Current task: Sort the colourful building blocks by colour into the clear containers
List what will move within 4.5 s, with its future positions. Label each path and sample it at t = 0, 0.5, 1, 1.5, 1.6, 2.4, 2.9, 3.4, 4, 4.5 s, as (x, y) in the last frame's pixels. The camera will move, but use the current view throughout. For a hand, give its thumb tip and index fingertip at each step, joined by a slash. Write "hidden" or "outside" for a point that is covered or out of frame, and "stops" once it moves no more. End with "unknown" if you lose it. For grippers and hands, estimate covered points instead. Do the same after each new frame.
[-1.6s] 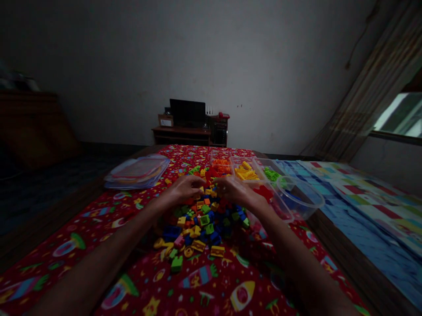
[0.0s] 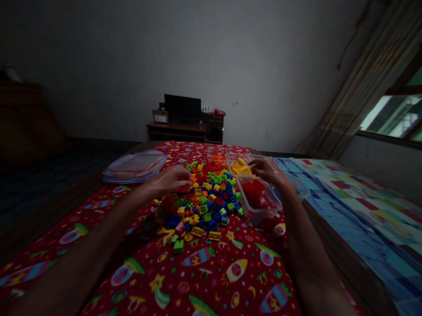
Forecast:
long orange block: (187, 187) (198, 184) (204, 178) (223, 165) (219, 158) hidden hidden hidden hidden hidden
red block: hidden hidden hidden hidden hidden (207, 169) (202, 174) (208, 167) (235, 160) hidden
left hand: (192, 184)/(189, 185) (202, 180)/(201, 167) (204, 181)/(205, 173) (190, 168)/(191, 168) (188, 169)/(191, 169) (182, 181)/(187, 177) (183, 182)/(190, 181) (195, 183)/(201, 177) (196, 186)/(198, 186) (196, 181)/(196, 171)
right hand: (255, 170)/(247, 168) (246, 169)/(239, 166) (211, 186)/(213, 188) (228, 167)/(232, 173) (227, 156)/(229, 162) (212, 169)/(211, 168) (207, 175)/(207, 176) (209, 174)/(209, 173) (235, 164)/(238, 173) (251, 174)/(249, 175)

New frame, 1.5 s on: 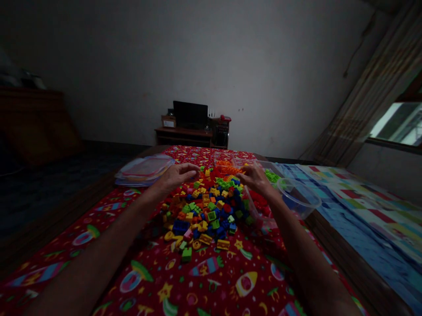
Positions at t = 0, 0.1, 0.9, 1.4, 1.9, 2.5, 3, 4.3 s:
red block: hidden hidden (214, 174) (209, 179) (216, 172) (243, 166) hidden hidden
small red block: hidden hidden hidden hidden hidden hidden (204, 180) (262, 179)
left hand: (199, 173)/(200, 173) (197, 174)/(199, 174) (189, 185)/(194, 181) (191, 186)/(197, 186) (203, 188)/(208, 181) (203, 191)/(206, 190) (204, 186)/(204, 176) (174, 193)/(179, 186)
right hand: (237, 172)/(240, 178) (235, 161)/(237, 167) (219, 174)/(218, 173) (215, 180)/(215, 181) (218, 179)/(217, 179) (243, 170)/(246, 178) (259, 180)/(257, 181) (263, 179)/(261, 181)

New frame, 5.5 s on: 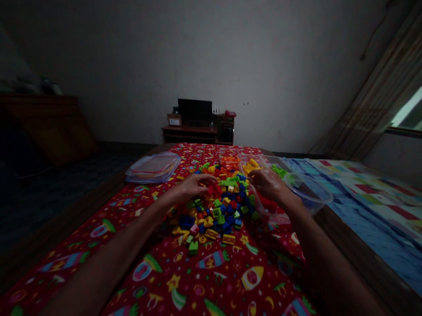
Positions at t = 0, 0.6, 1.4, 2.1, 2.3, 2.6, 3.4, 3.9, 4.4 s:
green block: hidden hidden hidden (226, 190) (227, 186) (248, 169) hidden hidden hidden
left hand: (211, 192)/(216, 183) (204, 188)/(209, 183) (200, 190)/(206, 188) (220, 198)/(224, 185) (219, 198)/(223, 185) (218, 198)/(225, 191) (219, 194)/(223, 195) (216, 203)/(225, 197) (218, 191)/(221, 174)
right hand: (253, 181)/(251, 184) (224, 200)/(219, 198) (265, 181)/(262, 175) (232, 199)/(223, 188) (233, 193)/(231, 188) (254, 165)/(255, 175) (233, 181)/(230, 183) (236, 178)/(233, 182) (230, 179)/(224, 182)

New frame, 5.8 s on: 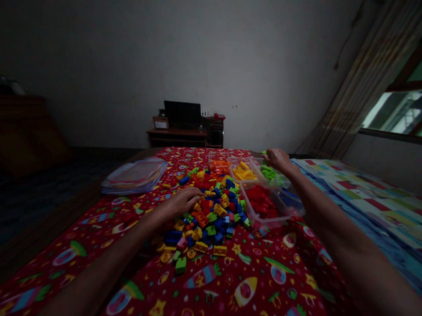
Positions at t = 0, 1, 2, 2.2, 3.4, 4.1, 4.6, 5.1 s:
left hand: (201, 197)/(204, 199) (208, 198)/(213, 196) (216, 196)/(213, 188) (217, 195)/(215, 188) (217, 211)/(219, 209) (209, 198)/(207, 185) (208, 202)/(218, 189) (202, 196)/(209, 176)
right hand: (264, 156)/(267, 159) (233, 200)/(225, 198) (222, 199)/(215, 188) (221, 201)/(212, 192) (234, 196)/(229, 194) (230, 207)/(221, 204) (257, 183)/(251, 179) (234, 195)/(232, 200)

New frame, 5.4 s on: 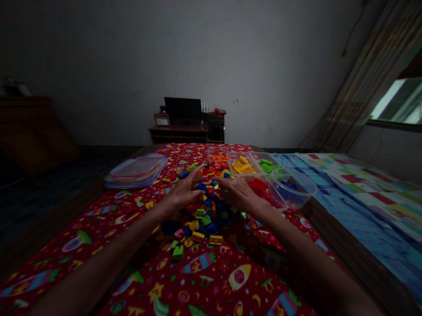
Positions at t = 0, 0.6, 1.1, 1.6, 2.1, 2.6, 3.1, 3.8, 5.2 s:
orange block: hidden hidden hidden hidden hidden (207, 191) (202, 187) (211, 179) hidden
left hand: (206, 192)/(205, 166) (211, 185)/(208, 169) (192, 192)/(195, 178) (195, 250)/(199, 213) (212, 199)/(217, 186) (204, 182)/(205, 182) (197, 184)/(201, 179) (191, 186)/(202, 173) (186, 183)/(191, 176)
right hand: (220, 190)/(212, 183) (244, 171)/(241, 166) (274, 162)/(272, 159) (226, 189)/(227, 194) (228, 188)/(229, 192) (228, 191)/(226, 194) (212, 193)/(208, 190) (213, 182)/(209, 170) (197, 187)/(197, 188)

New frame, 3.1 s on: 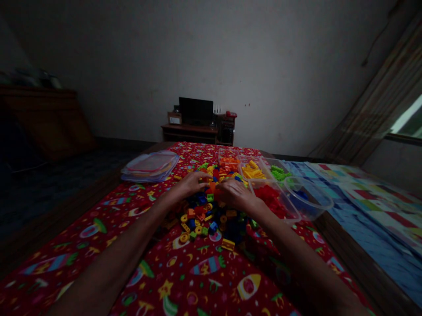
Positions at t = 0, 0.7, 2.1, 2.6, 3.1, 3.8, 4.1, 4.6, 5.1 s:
orange block: (213, 188) (223, 181) hidden hidden hidden hidden hidden hidden hidden
left hand: (208, 184)/(212, 179) (203, 186)/(214, 174) (197, 183)/(203, 176) (199, 182)/(204, 179) (206, 181)/(208, 172) (196, 172)/(198, 170) (194, 183)/(198, 180) (194, 180)/(199, 177) (201, 174)/(203, 173)
right hand: (223, 195)/(219, 192) (226, 184)/(222, 172) (208, 188)/(207, 189) (228, 168)/(230, 174) (242, 160)/(239, 161) (249, 159)/(250, 159) (233, 166)/(233, 168) (207, 181)/(205, 179) (227, 174)/(226, 172)

